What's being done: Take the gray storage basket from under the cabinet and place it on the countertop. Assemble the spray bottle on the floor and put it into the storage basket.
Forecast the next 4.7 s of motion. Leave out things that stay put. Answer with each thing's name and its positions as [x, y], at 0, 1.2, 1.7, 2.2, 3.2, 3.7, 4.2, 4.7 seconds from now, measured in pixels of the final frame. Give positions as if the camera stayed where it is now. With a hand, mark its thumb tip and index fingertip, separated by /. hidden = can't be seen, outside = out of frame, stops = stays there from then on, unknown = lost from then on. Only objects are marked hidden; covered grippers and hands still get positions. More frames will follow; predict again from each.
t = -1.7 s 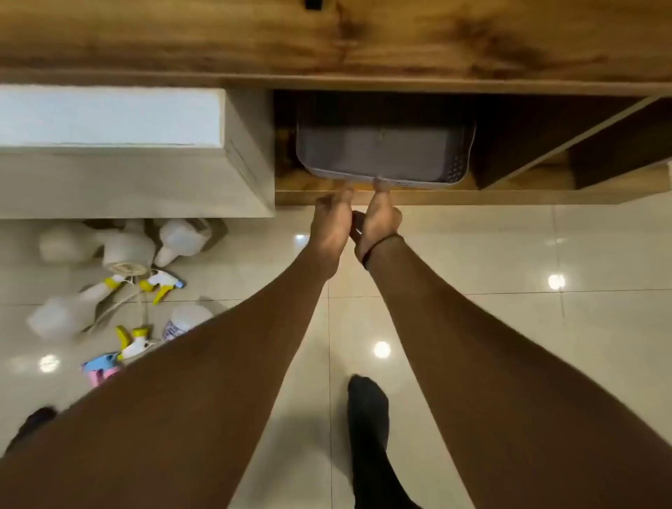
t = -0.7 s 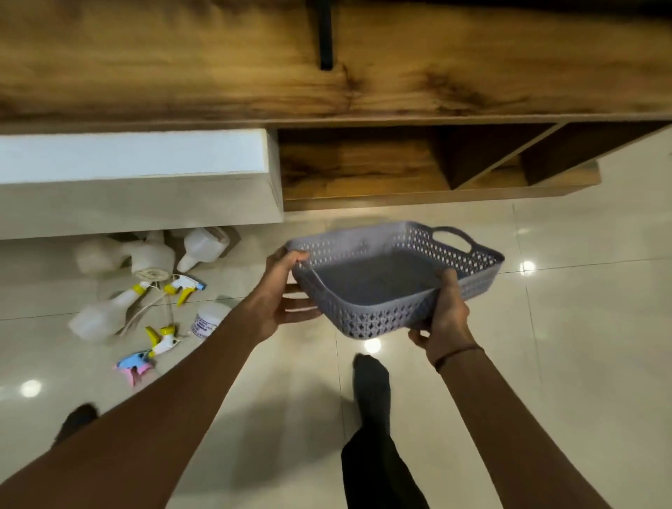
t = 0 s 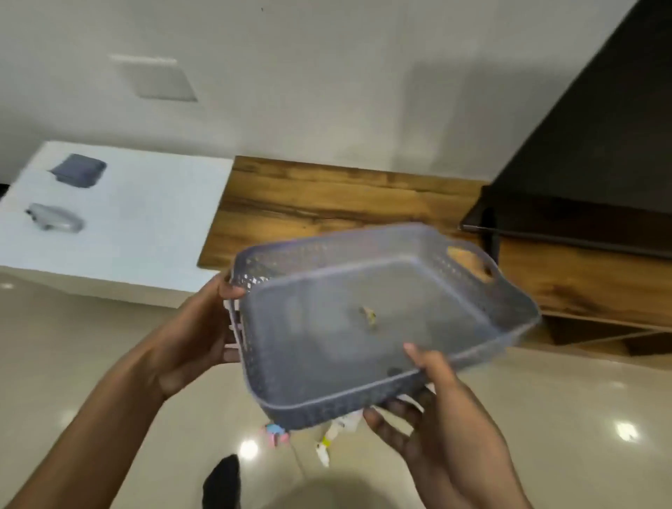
gray storage basket: [373, 320] [295, 203] stops
white spray bottle with yellow nozzle: [269, 385] [269, 385] [269, 385] [251, 413] [231, 211] [251, 167] [242, 174] hidden
left hand: [245, 300]/[273, 278] [227, 266]/[217, 272] [269, 406]/[254, 373] [253, 439]/[246, 404] [261, 232]/[236, 198] [235, 209]/[218, 184] [229, 217]/[224, 199] [237, 344]/[241, 341]
right hand: [400, 348]/[399, 353] [297, 365]/[295, 362] [280, 398]/[282, 394] [267, 408]/[276, 416] [218, 195]/[225, 192] [253, 135]/[254, 131] [256, 179]/[277, 163] [247, 324]/[243, 309]

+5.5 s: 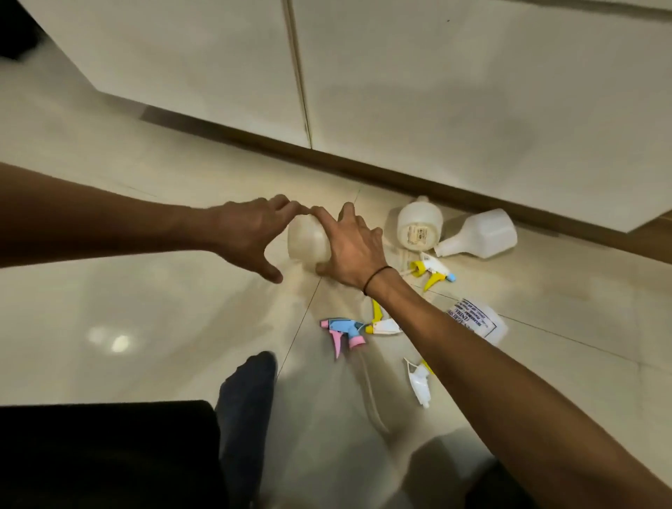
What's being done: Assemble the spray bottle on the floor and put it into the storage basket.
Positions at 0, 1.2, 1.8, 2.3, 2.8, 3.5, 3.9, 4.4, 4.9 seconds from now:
cream plastic bottle body: [310, 239] [288, 277] [281, 284] [296, 276] [315, 259] [342, 240] [351, 215] [360, 207] [361, 208]
pink and blue spray head: [343, 330] [408, 266] [491, 223] [444, 226] [413, 240] [444, 221] [459, 231] [478, 221] [475, 226]
left hand: [279, 282]/[302, 211] [264, 326]/[270, 264] [255, 332]/[267, 271] [274, 324]/[284, 263] [300, 311]/[300, 251] [336, 296]/[326, 218] [349, 265]/[332, 180] [345, 212]/[353, 187] [353, 197]/[350, 200]
right hand: [313, 270]/[316, 213] [385, 285]/[406, 279] [452, 230]/[478, 234] [404, 236]/[431, 231] [368, 253]/[395, 240] [399, 237]/[429, 213] [409, 234]/[424, 222] [426, 225]/[445, 207] [429, 224]/[445, 205]

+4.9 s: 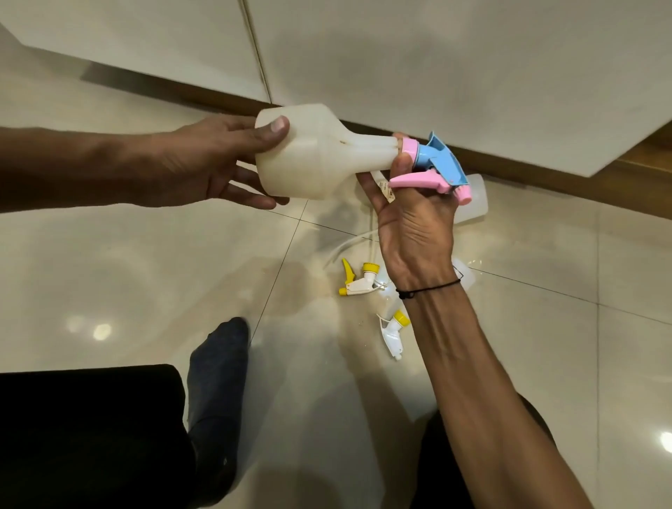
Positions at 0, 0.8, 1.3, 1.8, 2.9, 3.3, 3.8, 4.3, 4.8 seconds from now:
cream plastic bottle body: [315, 151] [329, 137] [295, 159] [295, 161] [302, 157] [323, 159] [309, 138] [307, 137] [316, 140]
pink and blue spray head: [436, 168] [448, 163] [431, 152] [437, 151] [440, 148] [450, 154] [439, 154] [441, 151] [447, 152]
left hand: [294, 126]/[303, 145] [310, 163]/[308, 108] [270, 121]/[283, 189] [273, 139]/[281, 192] [270, 118]/[291, 186] [296, 140]/[309, 161] [292, 192]/[276, 81] [291, 196]/[278, 87] [310, 120]/[314, 130]
right hand: [387, 166]/[403, 145] [395, 172]/[412, 147] [376, 172]/[394, 140] [388, 165]/[396, 139] [382, 168]/[403, 133] [402, 156]/[400, 142] [389, 155]/[386, 147] [386, 149]/[388, 147] [396, 152]/[399, 142]

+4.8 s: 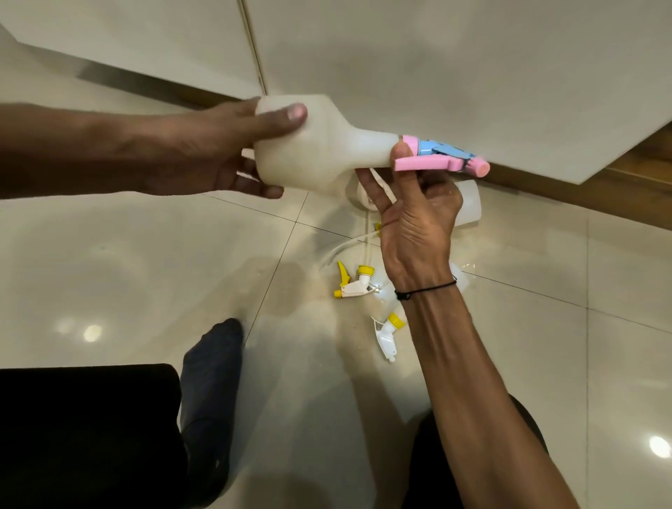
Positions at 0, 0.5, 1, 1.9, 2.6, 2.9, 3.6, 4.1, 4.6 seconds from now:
cream plastic bottle body: [313, 143] [321, 139] [315, 125] [341, 129] [380, 170] [390, 109] outside outside outside
pink and blue spray head: [441, 156] [452, 153] [449, 153] [485, 148] outside outside outside outside outside
left hand: [307, 123]/[311, 133] [291, 86]/[306, 141] [298, 194]/[294, 73] [323, 104]/[333, 100] [437, 192]/[411, 114] [419, 41]/outside outside outside outside
right hand: [391, 156]/[394, 146] [402, 154]/[406, 144] [397, 151]/[403, 138] [430, 144]/[433, 136] [625, 119]/[608, 114] outside outside outside outside

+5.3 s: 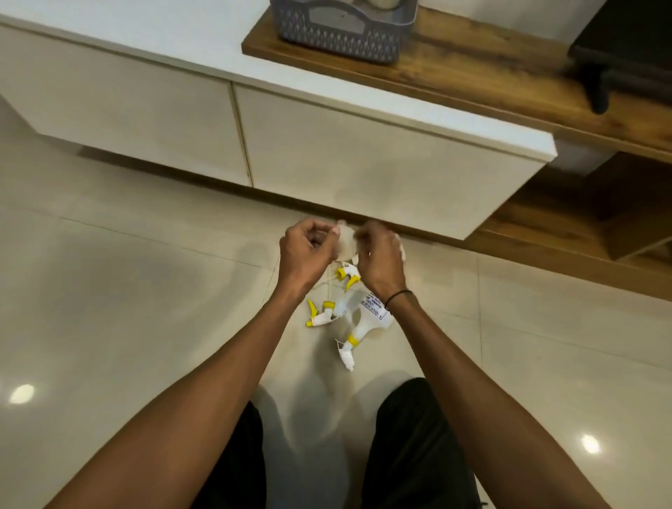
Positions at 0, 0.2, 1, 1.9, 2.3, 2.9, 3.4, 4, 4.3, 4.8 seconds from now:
spray bottle with printed label: [373, 314] [373, 314] [356, 325] [360, 115] outside outside outside stops
left hand: [334, 230]/[335, 234] [324, 271]/[326, 273] [327, 276]/[296, 302] outside outside outside outside [318, 33]/[314, 35] [320, 204]/[319, 206] [285, 283]/[285, 284]
right hand: [369, 247]/[359, 239] [375, 324]/[357, 299] [343, 349]/[370, 298] [340, 115]/[389, 63] outside outside outside [331, 4]/[338, 17] [344, 201]/[344, 201] [350, 299]/[344, 271]

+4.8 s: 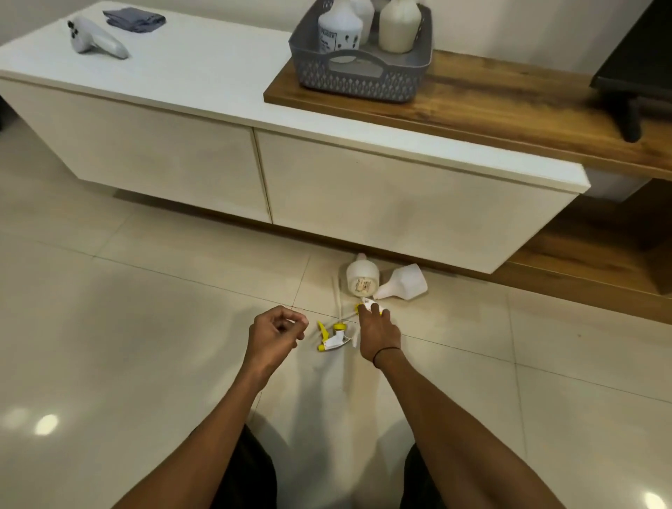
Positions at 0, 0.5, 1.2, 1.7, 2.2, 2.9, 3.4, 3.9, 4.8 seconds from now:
white plastic bottle body: [362, 277] [364, 273] [322, 296] [306, 322] [303, 319] [319, 341] [325, 321] [318, 307] [326, 306]
yellow-white spray head with blue tip: [369, 305] [369, 305] [404, 329] [448, 293] [456, 296] [386, 349] [400, 389] [412, 367] [423, 363]
left hand: [303, 324]/[303, 326] [370, 265]/[341, 265] [342, 317]/[315, 287] [308, 368]/[297, 308] [304, 382]/[291, 313] [310, 407]/[317, 334] [311, 370]/[307, 308] [279, 278]/[314, 318] [314, 325]/[329, 304]
right hand: [372, 339]/[365, 308] [362, 322]/[366, 302] [398, 336]/[405, 330] [421, 288]/[446, 291] [417, 298]/[454, 295] [362, 367]/[368, 347] [365, 347]/[377, 365] [370, 369]/[393, 350] [378, 363]/[399, 344]

